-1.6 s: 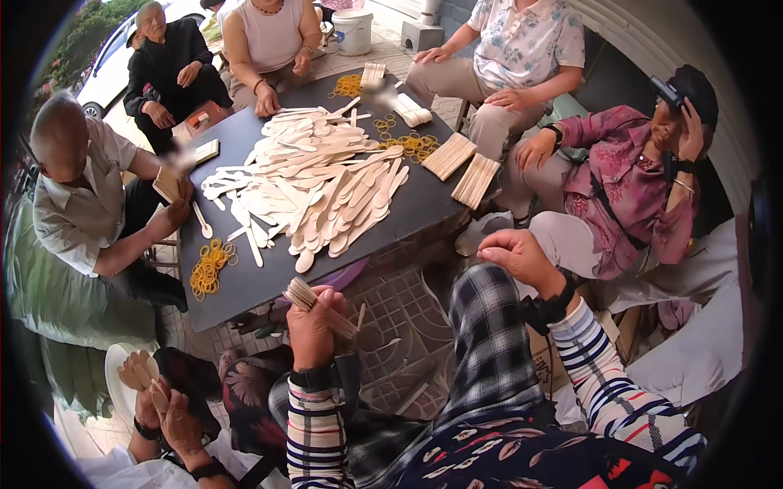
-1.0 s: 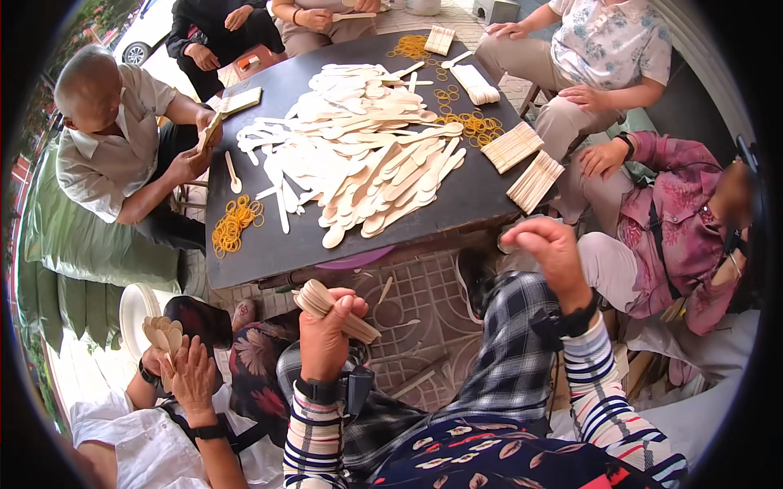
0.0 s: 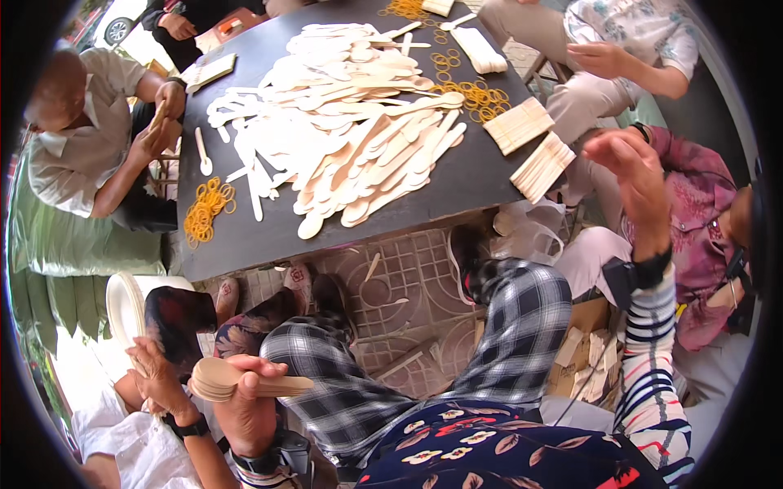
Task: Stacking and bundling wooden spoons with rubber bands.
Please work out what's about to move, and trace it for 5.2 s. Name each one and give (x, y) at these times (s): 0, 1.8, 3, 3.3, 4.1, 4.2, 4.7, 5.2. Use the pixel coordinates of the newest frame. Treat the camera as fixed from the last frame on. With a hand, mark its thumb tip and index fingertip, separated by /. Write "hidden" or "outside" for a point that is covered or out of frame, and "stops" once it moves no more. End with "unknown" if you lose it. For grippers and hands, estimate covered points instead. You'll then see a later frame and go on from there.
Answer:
stack of wooden spoons: (248, 383) (315, 475) (266, 244) (313, 205) (341, 219) (346, 220) (353, 216) (356, 217)
wooden spoon: hidden hidden hidden hidden (446, 139) (444, 146) (387, 188) (389, 227)
left hand: (248, 377)/(251, 358) (331, 482)/(335, 479) (271, 225)/(278, 213) (316, 181)/(319, 178) (350, 196)/(351, 195) (353, 196)/(357, 196) (357, 194)/(370, 185) (365, 203)/(376, 187)
right hand: (615, 138)/(599, 139) (566, 252)/(570, 250) (532, 29)/(524, 32) (368, 67)/(370, 65) (441, 152)/(438, 153) (438, 154)/(438, 156) (384, 179)/(378, 183) (364, 202)/(358, 203)

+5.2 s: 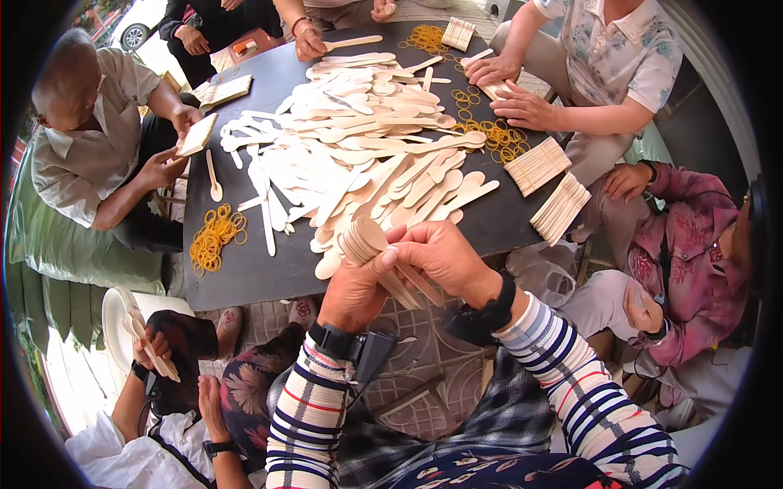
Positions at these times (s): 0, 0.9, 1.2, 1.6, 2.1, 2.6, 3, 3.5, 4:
stack of wooden spoons: (379, 262) (381, 273) (383, 263) (391, 261) (364, 258) (340, 261) (347, 264) (339, 255) (423, 270)
wooden spoon: (466, 198) (461, 208) (460, 202) (422, 212) (377, 261) hidden hidden hidden hidden
wooden spoon: hidden (424, 232) (424, 232) (424, 232) (424, 232) (416, 232) (418, 232) (431, 230) (431, 262)
left hand: (391, 249)/(400, 230) (396, 251)/(396, 252) (397, 243)/(397, 240) (399, 240)/(406, 232) (374, 237)/(377, 235) (350, 234)/(351, 233) (364, 244)/(359, 244) (356, 236)/(355, 236) (429, 284)/(430, 276)
right hand: (390, 247)/(381, 247) (471, 201)/(470, 205) (473, 199)/(473, 203) (452, 224)/(443, 225) (399, 276)/(405, 275) (448, 229)/(449, 229) (449, 219)/(453, 221) (473, 209)/(471, 213) (427, 246)/(422, 252)

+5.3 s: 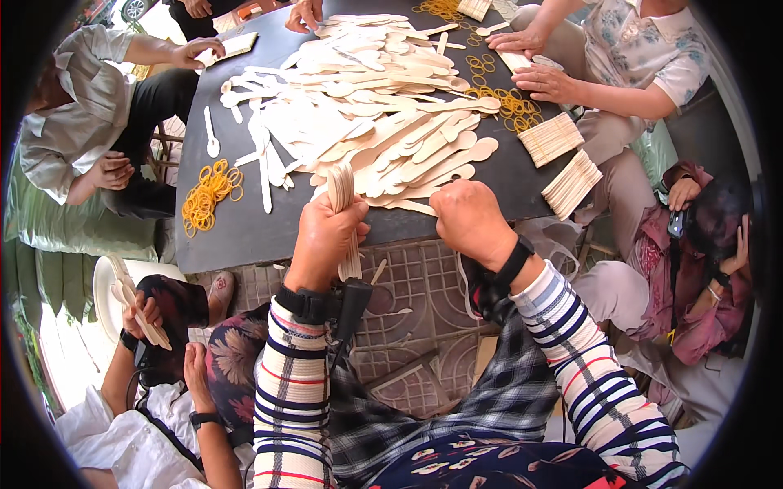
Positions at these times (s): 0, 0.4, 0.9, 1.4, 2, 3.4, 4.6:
stack of wooden spoons: (344, 220) (328, 215) (319, 220) (346, 226) (332, 217) (346, 227) (272, 206)
wooden spoon: (418, 208) (423, 197) (429, 187) (437, 181) (468, 209) hidden hidden
left hand: (366, 200)/(363, 203) (349, 192)/(348, 194) (338, 196)/(338, 198) (368, 205)/(364, 208) (351, 194)/(346, 195) (367, 209)/(365, 211) (279, 178)/(284, 177)
right hand: (446, 212)/(446, 214) (452, 197)/(454, 200) (456, 189)/(457, 193) (462, 182)/(462, 185) (504, 210)/(503, 212) (429, 182)/(420, 166) (390, 313)/(390, 310)

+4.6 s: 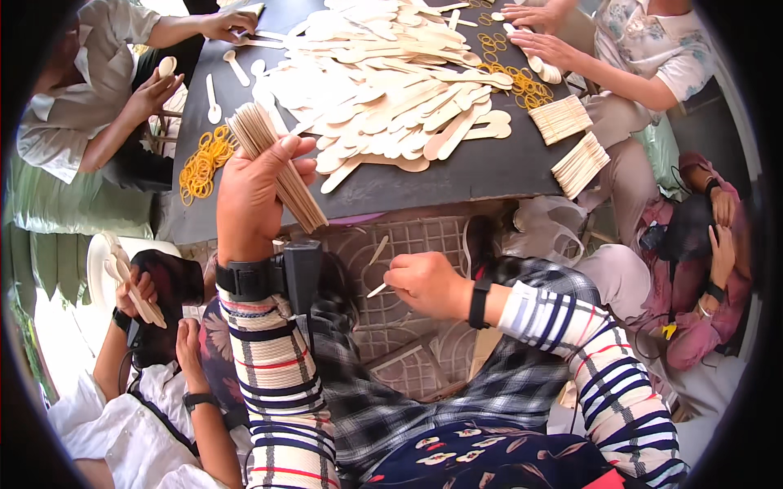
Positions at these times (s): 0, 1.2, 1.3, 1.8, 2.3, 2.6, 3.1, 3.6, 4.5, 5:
stack of wooden spoons: (278, 167) (365, 196) (372, 194) (384, 193) (382, 191) (383, 191) (398, 196) (397, 193) (388, 173) (365, 174)
wooden spoon: hidden (456, 132) (461, 134) (463, 155) (467, 158) (465, 158) (466, 173) (472, 174) (403, 171) hidden
wooden spoon: hidden hidden (442, 154) (445, 160) (445, 160) (445, 160) (445, 160) (445, 160) (445, 160) (439, 176)
left hand: (287, 137)/(292, 137) (386, 176)/(383, 178) (393, 174)/(390, 178) (406, 176)/(404, 182) (404, 171)/(399, 174) (406, 173)/(403, 176) (420, 179)/(416, 181) (418, 174)/(416, 176) (400, 154)/(407, 149) (387, 157)/(385, 152)
right hand: (396, 287)/(396, 284) (448, 167)/(443, 155) (442, 179)/(441, 169) (439, 207)/(443, 198) (443, 209)/(450, 194) (445, 210)/(448, 189) (447, 202)/(455, 204) (454, 201)/(462, 205) (433, 233)/(432, 206) (462, 194)/(444, 161)

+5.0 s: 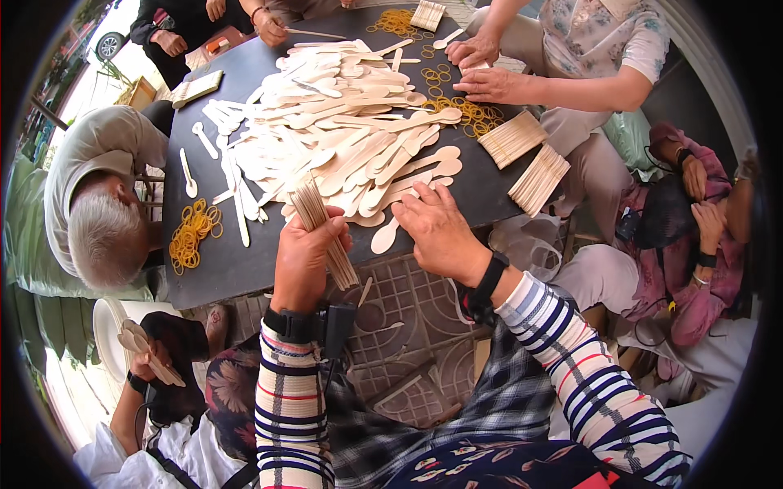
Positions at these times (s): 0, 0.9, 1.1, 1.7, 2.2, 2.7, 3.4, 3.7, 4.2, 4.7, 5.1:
stack of wooden spoons: (324, 235) (330, 237) (367, 244) (392, 260) (356, 258) (338, 250) (366, 252) (359, 251) (345, 252) (355, 249) (340, 244)
wooden spoon: (398, 221) (409, 224) (404, 237) (404, 254) hidden hidden hidden hidden hidden hidden hidden
wooden spoon: hidden (411, 195) (411, 195) (411, 195) (401, 200) (411, 214) (401, 216) (371, 245) hidden hidden hidden
wooden spoon: hidden hidden hidden hidden hidden hidden hidden hidden (425, 150) (423, 165) (441, 162)
left hand: (340, 217)/(340, 211) (343, 219)/(344, 214) (382, 229)/(388, 217) (415, 264)/(414, 253) (373, 239)/(372, 238) (353, 228)/(349, 226) (377, 228)/(381, 228) (376, 233)/(373, 228) (357, 231)/(357, 229) (363, 227)/(365, 222) (349, 223)/(351, 219)
right hand: (421, 234)/(399, 206) (411, 223)/(413, 232) (405, 223)/(397, 229) (419, 216)/(404, 198) (432, 212)/(421, 203) (444, 224)/(443, 226) (430, 237)/(433, 239) (397, 255)/(407, 257) (420, 170)/(414, 162) (428, 183)/(425, 182) (426, 190)/(425, 192)

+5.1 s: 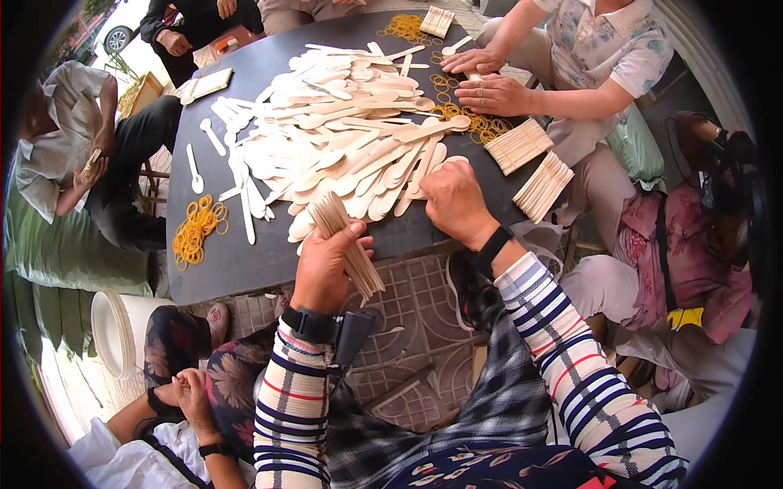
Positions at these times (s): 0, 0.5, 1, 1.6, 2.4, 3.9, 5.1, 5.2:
stack of wooden spoons: (346, 244) (301, 239) (238, 252) (286, 253) (350, 248) (353, 241) (350, 243) (357, 242)
wooden spoon: (448, 167) (436, 178) (370, 302) hidden hidden hidden hidden hidden
wooden spoon: hidden hidden (417, 178) (417, 178) (428, 170) (458, 155) (368, 234) (369, 234)
wooden spoon: hidden (430, 198) (430, 198) (430, 198) (453, 159) (463, 158) (462, 155) (468, 152)
left hand: (356, 224)/(358, 220) (303, 213)/(307, 209) (237, 227)/(242, 223) (294, 228)/(295, 224) (363, 226)/(364, 225) (366, 225)/(371, 219) (368, 226)/(367, 214) (365, 224)/(367, 212)
right hand: (433, 194)/(432, 196) (449, 186)/(442, 183) (364, 298)/(364, 301) (412, 225)/(418, 227) (443, 187)/(442, 202) (475, 174)/(477, 178) stops

